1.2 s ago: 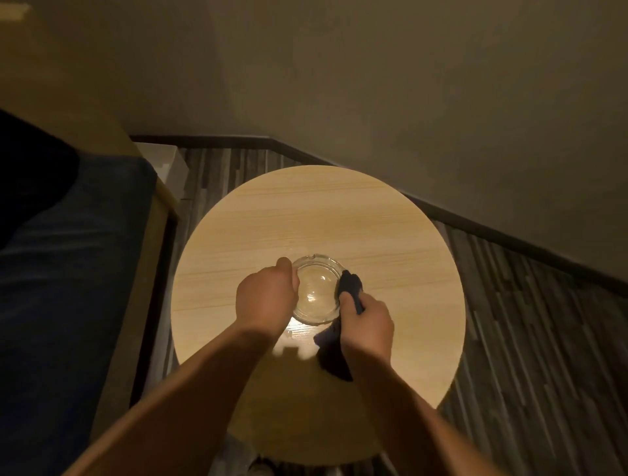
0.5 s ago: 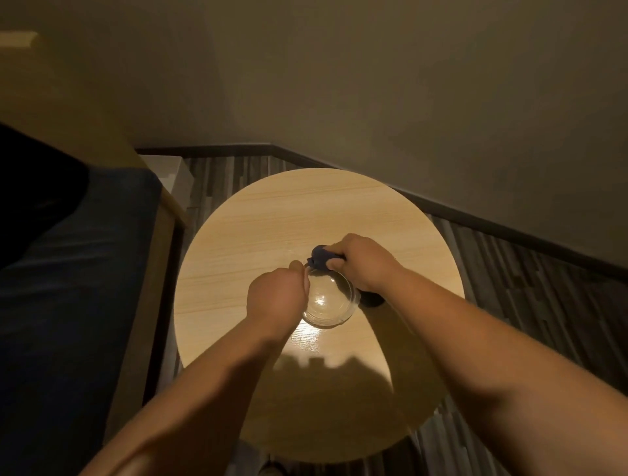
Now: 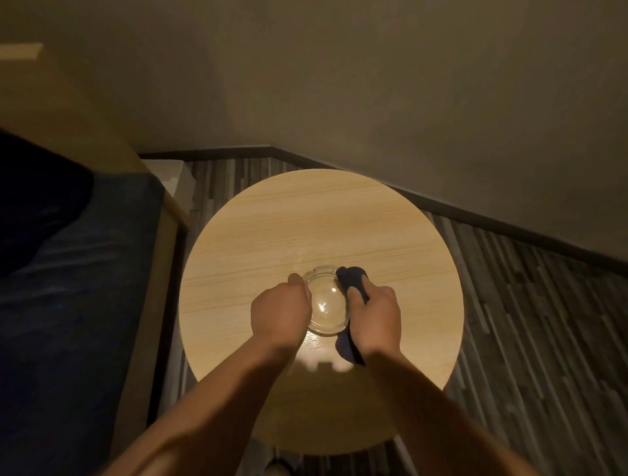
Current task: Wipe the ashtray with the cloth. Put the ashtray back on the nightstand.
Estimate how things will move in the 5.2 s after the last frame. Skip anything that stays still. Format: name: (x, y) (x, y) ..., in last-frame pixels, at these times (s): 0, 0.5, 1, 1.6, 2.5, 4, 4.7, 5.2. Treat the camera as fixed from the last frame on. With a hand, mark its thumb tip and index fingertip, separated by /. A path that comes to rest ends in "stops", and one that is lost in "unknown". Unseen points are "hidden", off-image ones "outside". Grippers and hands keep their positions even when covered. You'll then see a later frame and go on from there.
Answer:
dark blue cloth: (351, 304) (346, 265) (355, 337) (405, 290) (419, 301) hidden hidden hidden
left hand: (296, 287)/(293, 289) (307, 270)/(299, 271) (304, 284)/(300, 277) (303, 278)/(289, 280) (318, 335)/(296, 270) unknown
right hand: (357, 287)/(353, 277) (332, 259)/(328, 264) (367, 308)/(359, 318) (392, 307)/(390, 282) (315, 338)/(345, 274) unknown

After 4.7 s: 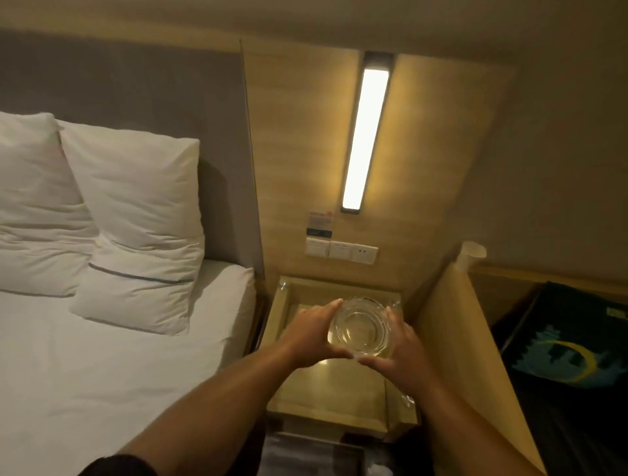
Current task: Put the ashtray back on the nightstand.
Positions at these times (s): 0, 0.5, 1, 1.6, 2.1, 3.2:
clear glass ashtray: (360, 328) (295, 262) (291, 258) (287, 276) (286, 279) (284, 274)
left hand: (356, 353)/(342, 297) (293, 281)/(284, 245) (293, 270)/(283, 244) (285, 288)/(279, 265) (284, 289)/(280, 268) (280, 285)/(275, 262)
right hand: (352, 358)/(385, 304) (285, 279)/(312, 245) (287, 275)/(304, 244) (285, 290)/(299, 266) (285, 294)/(299, 271) (293, 285)/(307, 266)

